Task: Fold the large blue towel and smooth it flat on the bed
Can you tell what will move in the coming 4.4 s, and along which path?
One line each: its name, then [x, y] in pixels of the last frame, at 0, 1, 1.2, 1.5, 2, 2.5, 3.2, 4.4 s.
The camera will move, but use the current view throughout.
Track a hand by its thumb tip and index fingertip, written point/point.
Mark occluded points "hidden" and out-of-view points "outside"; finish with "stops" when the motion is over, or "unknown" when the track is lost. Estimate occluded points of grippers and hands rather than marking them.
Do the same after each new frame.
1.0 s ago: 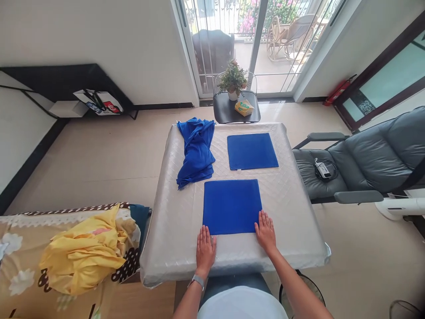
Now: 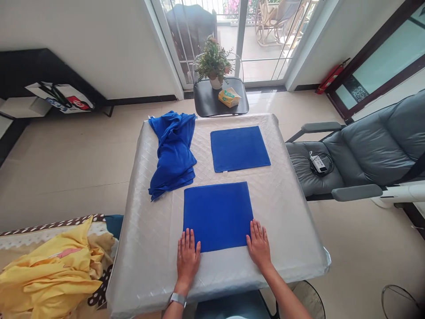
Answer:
left hand: [201, 243]/[194, 230] [232, 231]/[226, 216] [206, 233]/[196, 221] [196, 235]/[185, 224] [250, 219]/[245, 203] [204, 224]/[195, 213] [240, 206]/[241, 194] [214, 200]/[209, 189]
right hand: [249, 236]/[251, 222] [245, 227]/[249, 213] [244, 227]/[248, 213] [244, 223]/[246, 209] [241, 214]/[242, 201] [240, 212]/[243, 199] [241, 201]/[242, 188] [238, 193]/[241, 181]

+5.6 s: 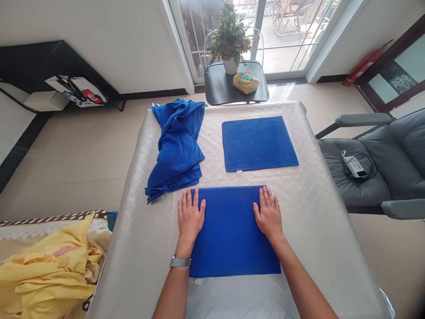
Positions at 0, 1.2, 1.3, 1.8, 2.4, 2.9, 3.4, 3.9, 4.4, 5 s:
left hand: [204, 201]/[196, 188] [200, 213]/[187, 200] [197, 215]/[185, 202] [246, 190]/[253, 179] [225, 187]/[235, 179] [181, 199]/[197, 186] [198, 201]/[208, 186] [227, 194]/[243, 185] [189, 204]/[204, 189] [189, 214]/[200, 199]
right hand: [256, 203]/[261, 188] [256, 203]/[261, 187] [257, 203]/[263, 187] [273, 192]/[266, 182] [279, 190]/[267, 181] [280, 190]/[267, 181] [277, 199]/[261, 187] [281, 198]/[262, 186] [283, 199]/[265, 186] [288, 209]/[271, 195]

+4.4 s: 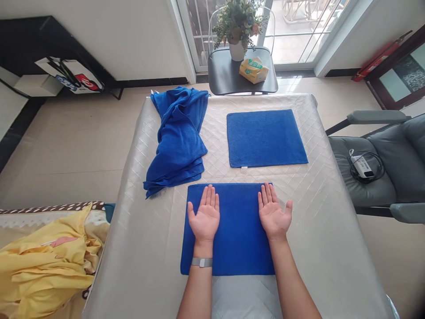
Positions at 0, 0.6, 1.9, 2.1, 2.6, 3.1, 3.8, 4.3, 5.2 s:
left hand: [192, 201]/[208, 186] [191, 212]/[203, 196] [176, 237]/[188, 217] [224, 225]/[236, 211] [214, 227]/[225, 213] [157, 253]/[175, 230] [233, 242]/[247, 229] [164, 268]/[177, 243] [226, 249]/[241, 234]
right hand: [292, 199]/[273, 185] [298, 211]/[280, 194] [303, 232]/[281, 214] [299, 233]/[277, 217] [300, 232]/[278, 215] [303, 242]/[282, 223] [304, 254]/[281, 235] [303, 256]/[282, 236] [307, 270]/[287, 248]

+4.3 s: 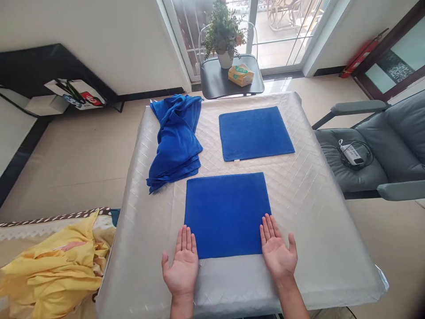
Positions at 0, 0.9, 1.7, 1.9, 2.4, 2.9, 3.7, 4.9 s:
left hand: [168, 250]/[180, 230] [223, 230]/[237, 218] [217, 213]/[229, 198] [238, 201]/[251, 190] [187, 218]/[198, 202] [174, 222]/[184, 204] [200, 195]/[209, 183] [235, 176]/[244, 166]
right hand: [292, 230]/[273, 216] [297, 243]/[279, 227] [288, 208]/[274, 197] [287, 207]/[271, 196] [287, 207]/[272, 196] [288, 197]/[271, 186] [283, 189]/[265, 179] [281, 179]/[264, 169]

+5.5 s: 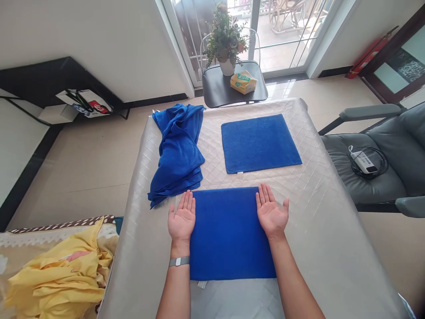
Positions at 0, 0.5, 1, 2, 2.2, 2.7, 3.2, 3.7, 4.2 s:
flat blue towel: [231, 232] [231, 232] [231, 232] [231, 232] [231, 232] [231, 232] [230, 233] [227, 262] hidden
left hand: [173, 204]/[184, 193] [174, 206]/[182, 194] [245, 199]/[256, 189] [179, 209]/[188, 196] [171, 211]/[178, 198] [191, 198]/[189, 195] [190, 198]/[189, 197] [165, 246]/[169, 234] unknown
right hand: [288, 197]/[270, 185] [286, 205]/[269, 193] [287, 205]/[270, 193] [285, 196]/[268, 185] [285, 195]/[270, 185] [265, 189]/[267, 186] [264, 188]/[268, 189] [297, 238]/[300, 223] unknown

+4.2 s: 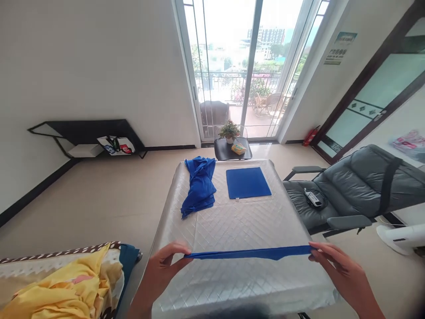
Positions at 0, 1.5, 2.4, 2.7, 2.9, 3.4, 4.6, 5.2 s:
flat blue towel: [251, 253] [275, 312] [264, 271] [253, 256] [244, 238] [239, 230] stops
left hand: [191, 259]/[189, 256] [192, 284]/[187, 276] [191, 283]/[192, 276] [203, 238]/[201, 235] [213, 218]/[210, 218] [212, 212]/[211, 210] [210, 212]/[210, 211] [257, 209]/[258, 206]
right hand: [315, 255]/[310, 246] [359, 307]/[349, 296] [332, 277]/[328, 275] [290, 229]/[287, 228] [262, 210]/[260, 212] [256, 208]/[255, 208] [251, 215]/[252, 206] [264, 210]/[259, 207]

